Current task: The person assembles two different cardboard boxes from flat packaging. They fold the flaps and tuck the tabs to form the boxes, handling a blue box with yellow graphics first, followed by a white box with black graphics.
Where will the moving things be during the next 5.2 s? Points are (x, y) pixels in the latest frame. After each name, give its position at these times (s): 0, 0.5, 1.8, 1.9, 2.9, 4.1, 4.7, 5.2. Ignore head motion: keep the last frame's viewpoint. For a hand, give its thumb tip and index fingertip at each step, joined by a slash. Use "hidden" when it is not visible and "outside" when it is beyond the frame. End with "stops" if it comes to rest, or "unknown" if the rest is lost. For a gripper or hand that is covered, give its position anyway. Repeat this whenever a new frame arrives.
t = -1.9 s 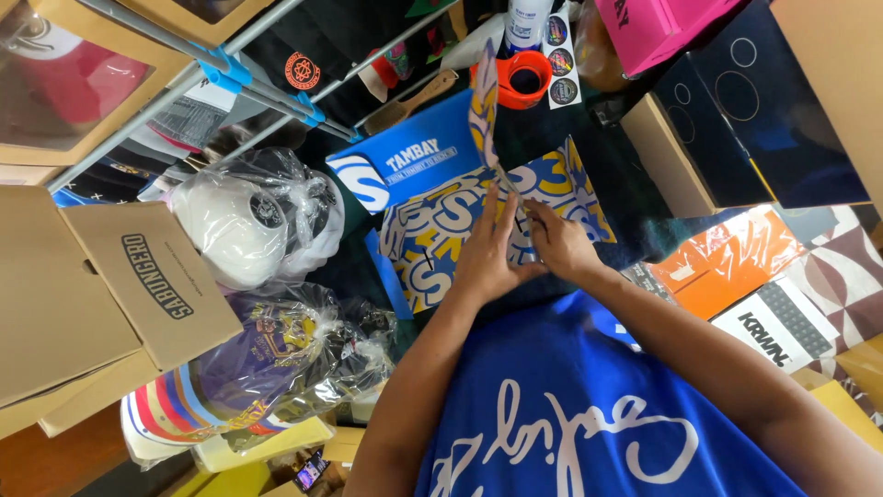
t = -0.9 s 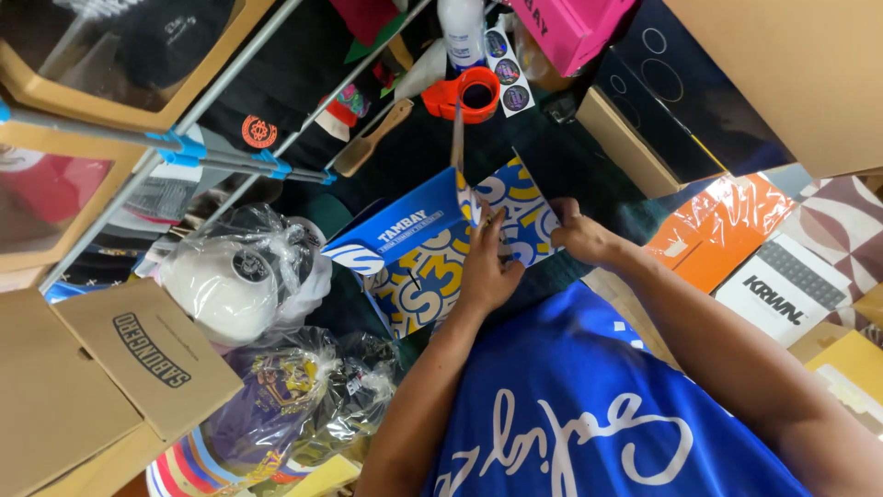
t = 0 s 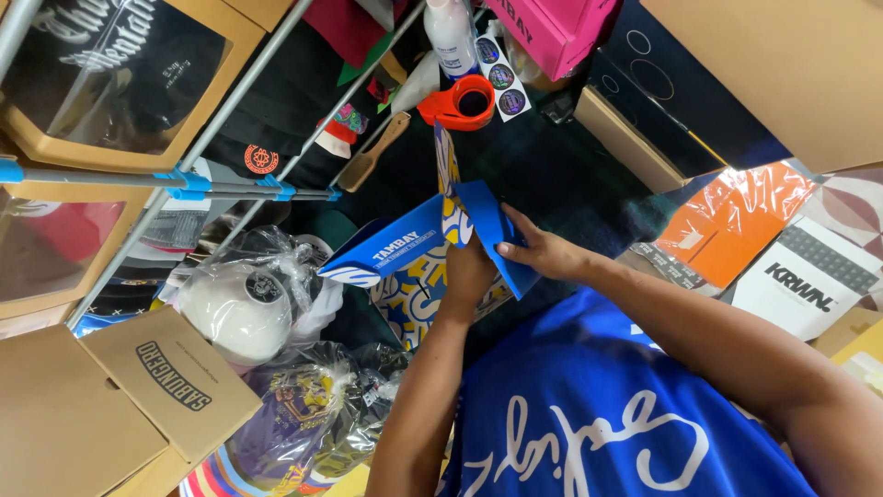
blue Tambay cardboard box: (428, 260) (431, 245) (441, 264) (448, 261) (462, 226) (474, 211) (472, 215) (468, 215)
left hand: (501, 238)/(493, 215) (497, 240)/(494, 227) (518, 301)/(501, 291) (490, 267)/(485, 251) (508, 335)/(465, 300) (454, 262)/(440, 247) (438, 310)/(391, 299) (443, 321)/(398, 282)
right hand: (494, 246)/(502, 207) (491, 257)/(513, 204) (503, 242)/(501, 214) (507, 240)/(505, 212) (507, 266)/(481, 256) (463, 285)/(443, 260) (462, 284)/(428, 254) (461, 280)/(434, 250)

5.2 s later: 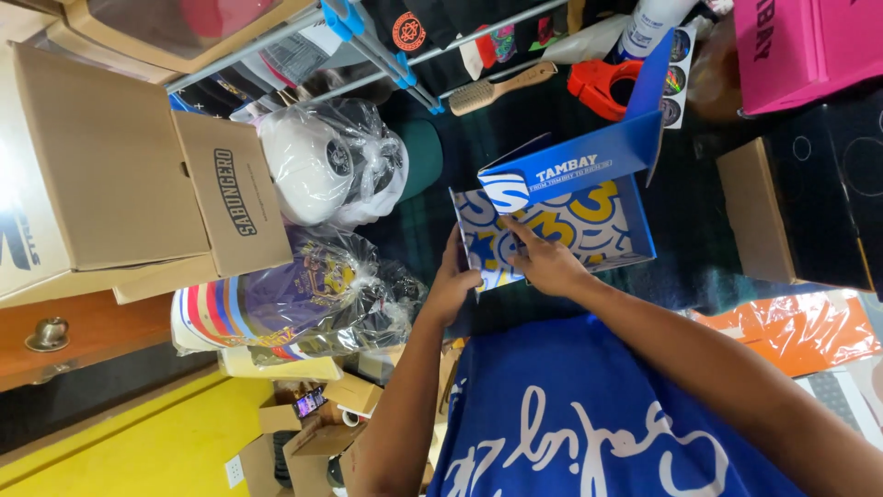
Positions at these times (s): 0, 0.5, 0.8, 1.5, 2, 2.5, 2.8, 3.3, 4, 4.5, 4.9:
blue Tambay cardboard box: (563, 200) (581, 200) (577, 197) (583, 193) (583, 192) (579, 198) (569, 206) (572, 208) (557, 210) (522, 226) (514, 229)
left hand: (490, 282)/(463, 224) (515, 249)/(503, 217) (522, 253)/(502, 222) (546, 264)/(537, 231) (556, 265)/(546, 233) (538, 267)/(535, 225) (529, 266)/(494, 214) (523, 264)/(501, 219) (509, 264)/(483, 225) (472, 231)/(466, 231) (478, 244)/(391, 202)
right hand: (516, 254)/(508, 214) (537, 182)/(506, 208) (521, 174)/(501, 216) (540, 209)/(553, 198) (527, 214)/(525, 208) (545, 192)/(542, 211) (517, 232)/(523, 220) (499, 214)/(513, 220) (530, 268)/(525, 255) (578, 251)/(598, 241) (595, 234)/(635, 158)

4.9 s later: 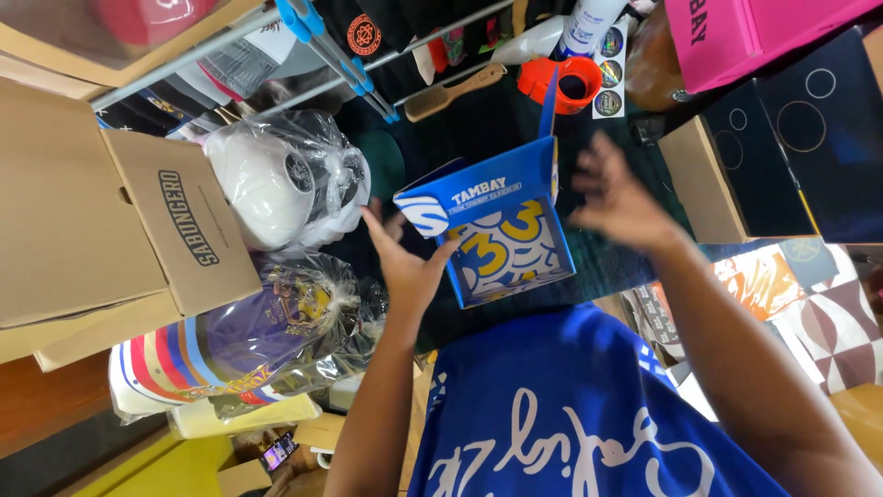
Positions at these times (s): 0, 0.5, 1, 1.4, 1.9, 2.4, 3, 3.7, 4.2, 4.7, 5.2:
blue Tambay cardboard box: (494, 224) (499, 228) (496, 234) (502, 241) (487, 243) (478, 245) (492, 239) (488, 218) (492, 234) (471, 189) (466, 186)
left hand: (460, 243)/(363, 212) (429, 235)/(423, 185) (418, 276)/(406, 223) (402, 249)/(427, 231) (385, 205)/(383, 192) (401, 216)/(406, 189) (450, 297)/(441, 229) (458, 285)/(438, 233) (419, 236)/(415, 212) (370, 217)/(376, 187) (387, 185)/(387, 203)
right hand: (572, 218)/(598, 142) (554, 195)/(538, 125) (573, 246)/(575, 192) (614, 240)/(586, 195) (568, 182)/(555, 133) (520, 211)/(514, 171) (562, 268)/(545, 215) (550, 261)/(541, 217) (559, 195)/(559, 177) (566, 171)/(530, 109) (522, 137)/(529, 108)

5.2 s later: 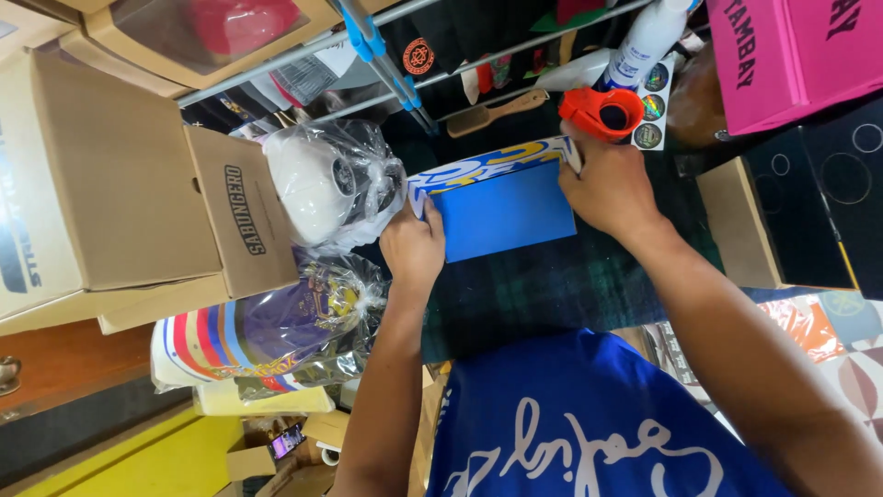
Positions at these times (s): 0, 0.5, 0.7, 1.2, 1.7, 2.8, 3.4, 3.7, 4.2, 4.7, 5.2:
blue Tambay cardboard box: (499, 204) (512, 201) (520, 205) (514, 207) (506, 204) (503, 211) (505, 223) (503, 226) (529, 251) (501, 229) outside
left hand: (425, 196)/(422, 214) (442, 210)/(431, 193) (449, 221)/(432, 188) (439, 232)/(415, 203) (435, 236)/(406, 205) (455, 248)/(412, 207) (483, 293)/(453, 272) (472, 279)/(451, 266) (496, 301)/(479, 294) (482, 402)/(375, 325) outside
right hand: (559, 164)/(569, 136) (573, 170)/(562, 139) (576, 176)/(564, 147) (563, 176)/(549, 149) (557, 169)/(541, 142) (559, 222)/(550, 157) (557, 260)/(575, 226) (553, 268)/(563, 225) (588, 288)/(592, 259) (588, 243)/(595, 190) outside

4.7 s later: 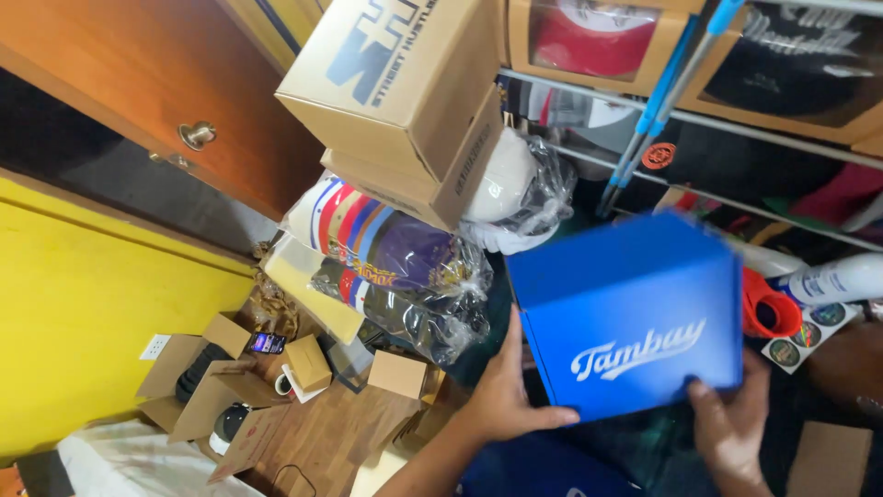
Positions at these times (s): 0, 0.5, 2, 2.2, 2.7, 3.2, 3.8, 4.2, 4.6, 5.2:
blue Tambay cardboard box: (628, 318) (390, 1) (368, 43) stops
left hand: (569, 415)/(513, 299) (310, 180)/(244, 94) (531, 387)/(548, 341) (499, 412)/(527, 375) (542, 422)/(549, 396) outside/(675, 484) outside/(688, 490) outside/(683, 487) outside outside
right hand: (698, 383)/(734, 349) outside (600, 431)/(648, 426) (602, 496)/(652, 496) outside outside outside outside outside outside

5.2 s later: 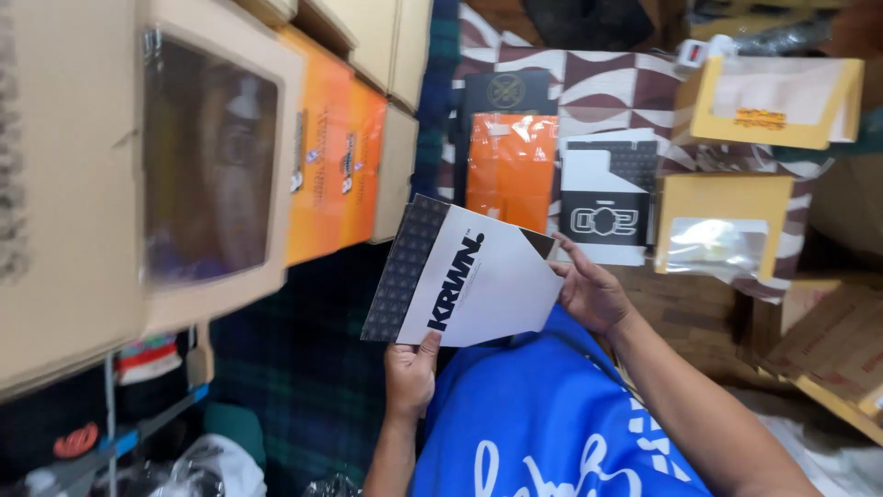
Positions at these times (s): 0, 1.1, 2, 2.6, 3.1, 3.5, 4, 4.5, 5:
flat white and black KRWN box: (462, 276) (309, 347) stops
left hand: (441, 327)/(442, 313) outside outside outside outside outside outside unknown
right hand: (573, 263)/(554, 236) outside outside outside outside outside outside outside (344, 352)/(330, 337)

